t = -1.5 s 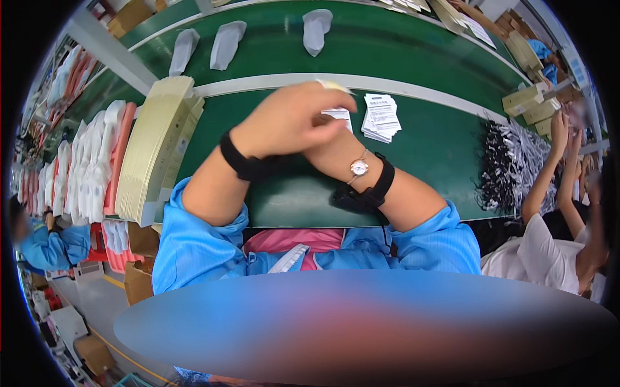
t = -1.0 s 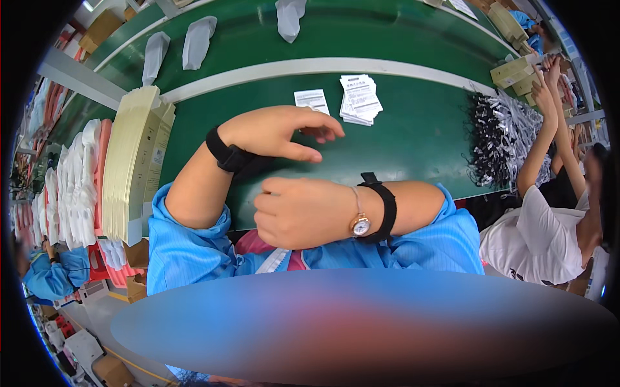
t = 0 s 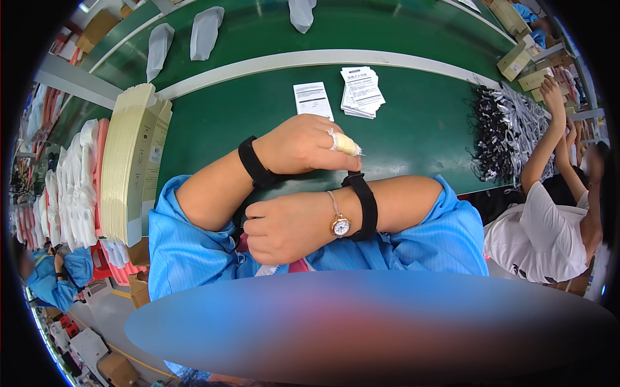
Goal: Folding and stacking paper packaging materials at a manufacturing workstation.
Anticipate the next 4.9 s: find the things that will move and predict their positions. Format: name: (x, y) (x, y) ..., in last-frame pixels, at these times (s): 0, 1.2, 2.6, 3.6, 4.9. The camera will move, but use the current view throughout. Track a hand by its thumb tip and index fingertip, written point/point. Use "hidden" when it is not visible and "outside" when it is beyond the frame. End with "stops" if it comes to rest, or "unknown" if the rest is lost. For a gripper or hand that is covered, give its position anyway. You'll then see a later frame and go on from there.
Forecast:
left hand: (342, 164)/(356, 166) (343, 184)/(341, 181) (346, 180)/(349, 172) (345, 156)/(358, 149) (329, 151)/(354, 140)
right hand: (269, 249)/(272, 242) (267, 236)/(269, 230) (266, 229)/(269, 222) (269, 222)/(267, 217) (266, 223)/(263, 218)

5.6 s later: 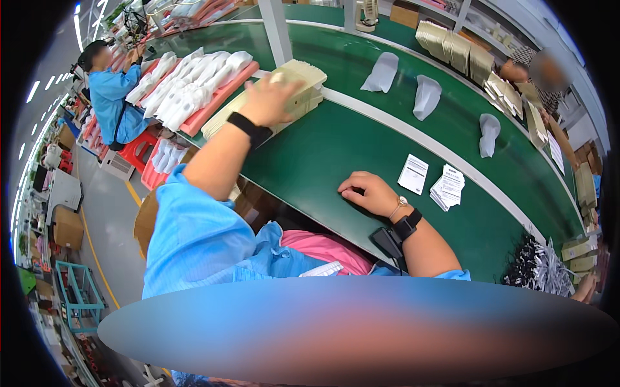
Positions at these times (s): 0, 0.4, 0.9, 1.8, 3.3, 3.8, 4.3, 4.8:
stack of flat cream cartons: (283, 97) (275, 103) (293, 87) (268, 90) (290, 111) (236, 106) (266, 118) (254, 118)
thin rubber band: hidden hidden hidden hidden (366, 123) outside hidden hidden
left hand: (297, 114)/(303, 80) (271, 111)/(271, 68) (290, 122)/(269, 62) (311, 129)/(256, 92) (303, 165)/(284, 116) (246, 118)/(250, 105) (275, 126)/(285, 118) (271, 127)/(280, 119)
right hand: (345, 195)/(342, 193) (345, 192)/(342, 189) (348, 192)/(345, 189) (323, 106)/(322, 109) (363, 52)/(350, 50) (360, 150)/(358, 146) unknown

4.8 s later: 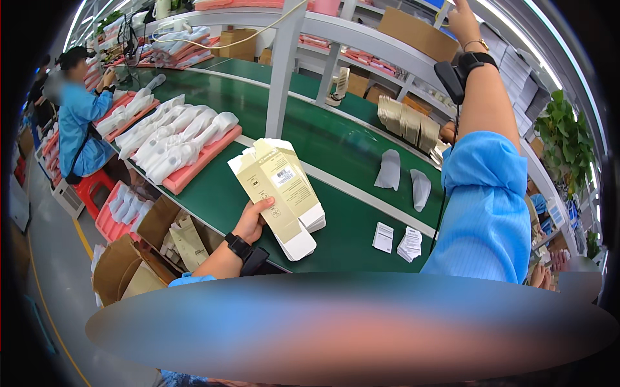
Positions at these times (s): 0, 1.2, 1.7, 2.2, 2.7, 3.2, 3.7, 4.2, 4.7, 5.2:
stack of flat cream cartons: (279, 193) (286, 196) (286, 197) (308, 209) (281, 194) (254, 176) (267, 190) (272, 184) stops
left hand: (274, 198)/(277, 188) (276, 190)/(281, 184) (267, 182)/(279, 183) (304, 209)/(293, 184) (276, 181)/(282, 165) (232, 167)/(231, 146) (295, 139)/(300, 132) (349, 164)/(352, 162) (358, 194)/(361, 193) (354, 190)/(358, 186)
right hand: (460, 9)/outside (309, 202)/(307, 188) (301, 199)/(300, 178) (318, 207)/(330, 184) (272, 199)/(297, 166) (254, 207)/(263, 175) (292, 231)/(289, 203) (335, 237)/(337, 213) (332, 239)/(332, 227) (341, 232)/(343, 220)

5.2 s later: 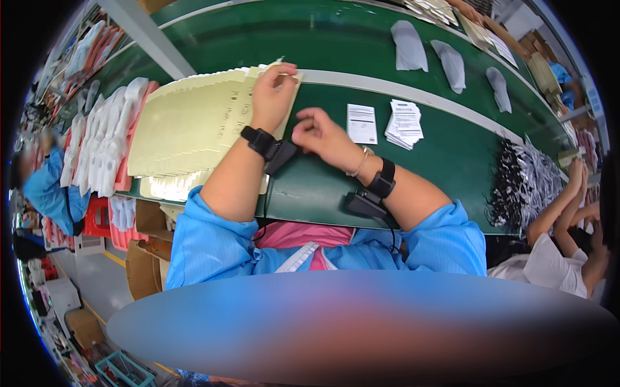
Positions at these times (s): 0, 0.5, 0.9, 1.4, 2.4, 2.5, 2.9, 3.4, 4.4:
cream paper carton: hidden (263, 108) (252, 103) (251, 101) (310, 81) (310, 81) (323, 98) (318, 105) (310, 82)
left hand: (293, 79)/(296, 71) (293, 105)/(271, 73) (269, 98)/(251, 72) (269, 91)/(276, 72) (319, 114)/(306, 60) (318, 113)/(299, 64) (325, 111)/(333, 91) (317, 107)/(314, 83) (312, 87)/(293, 58)
right hand: (295, 138)/(297, 120) (327, 114)/(323, 101) (330, 124)/(322, 115) (320, 117)/(314, 103) (328, 120)/(373, 70) (327, 120)/(375, 65) (345, 105)/(355, 59) (331, 125)/(320, 93) (348, 127)/(330, 101)

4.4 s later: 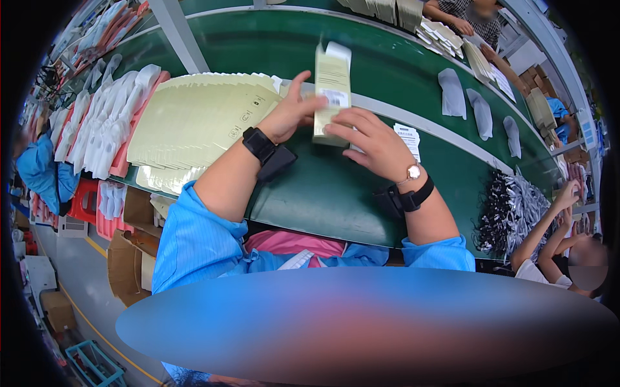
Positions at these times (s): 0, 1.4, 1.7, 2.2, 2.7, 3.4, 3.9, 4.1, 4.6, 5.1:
cream paper carton: (332, 95) (433, 80) (437, 82) (448, 84) stops
cream paper carton: hidden (274, 105) (273, 103) (323, 100) (344, 117) (335, 121) (322, 91) (316, 84) (337, 87) (390, 64)
white printed leaflet: hidden (363, 147) (363, 147) (363, 147) (363, 147) (363, 147) (363, 147) (356, 148) (434, 86) hidden
left hand: (325, 101)/(308, 71) (286, 117)/(274, 78) (286, 112)/(277, 66) (324, 132)/(338, 77) (328, 128)/(345, 106) (324, 121)/(339, 104) (316, 93)/(292, 58) (315, 95)/(294, 65) (327, 114)/(314, 70) (304, 114)/(295, 70)
right hand: (354, 143)/(343, 116) (429, 84)/(438, 75) (434, 81)/(448, 70) (351, 105)/(364, 70) (361, 111)/(361, 72) (343, 130)/(335, 102) (345, 142)/(339, 105) (361, 163)/(349, 139) (405, 86)/(409, 79) (408, 80)/(416, 70)

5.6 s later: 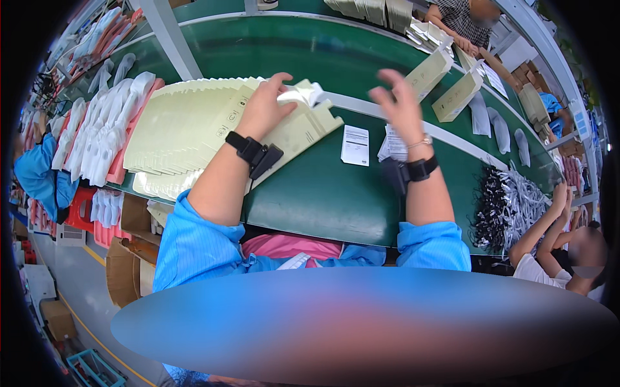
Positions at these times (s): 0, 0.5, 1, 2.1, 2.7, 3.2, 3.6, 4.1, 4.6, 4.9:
cream paper carton: (295, 131) (321, 102) (336, 116) (326, 120) (325, 101) (316, 76) (325, 77) (342, 100) (346, 97) (422, 77)
white printed leaflet: (356, 145) (356, 145) (356, 145) (356, 145) (356, 145) (349, 148) (393, 63) hidden hidden hidden
left hand: (296, 113)/(287, 77) (315, 131)/(328, 82) (322, 127)/(335, 104) (322, 125)/(324, 96) (320, 118)/(304, 74) (315, 103)/(289, 64) (319, 111)/(299, 69) (324, 129)/(322, 83) (327, 125)/(320, 79) (280, 124)/(271, 85)
right hand: (376, 94)/(389, 67) (354, 104)/(365, 75) (358, 112)/(363, 73) (340, 121)/(334, 100) (338, 129)/(343, 86) (355, 163)/(354, 151) (381, 95)/(385, 89) (352, 111)/(359, 91) (353, 117)/(352, 101) (425, 85)/(431, 75)

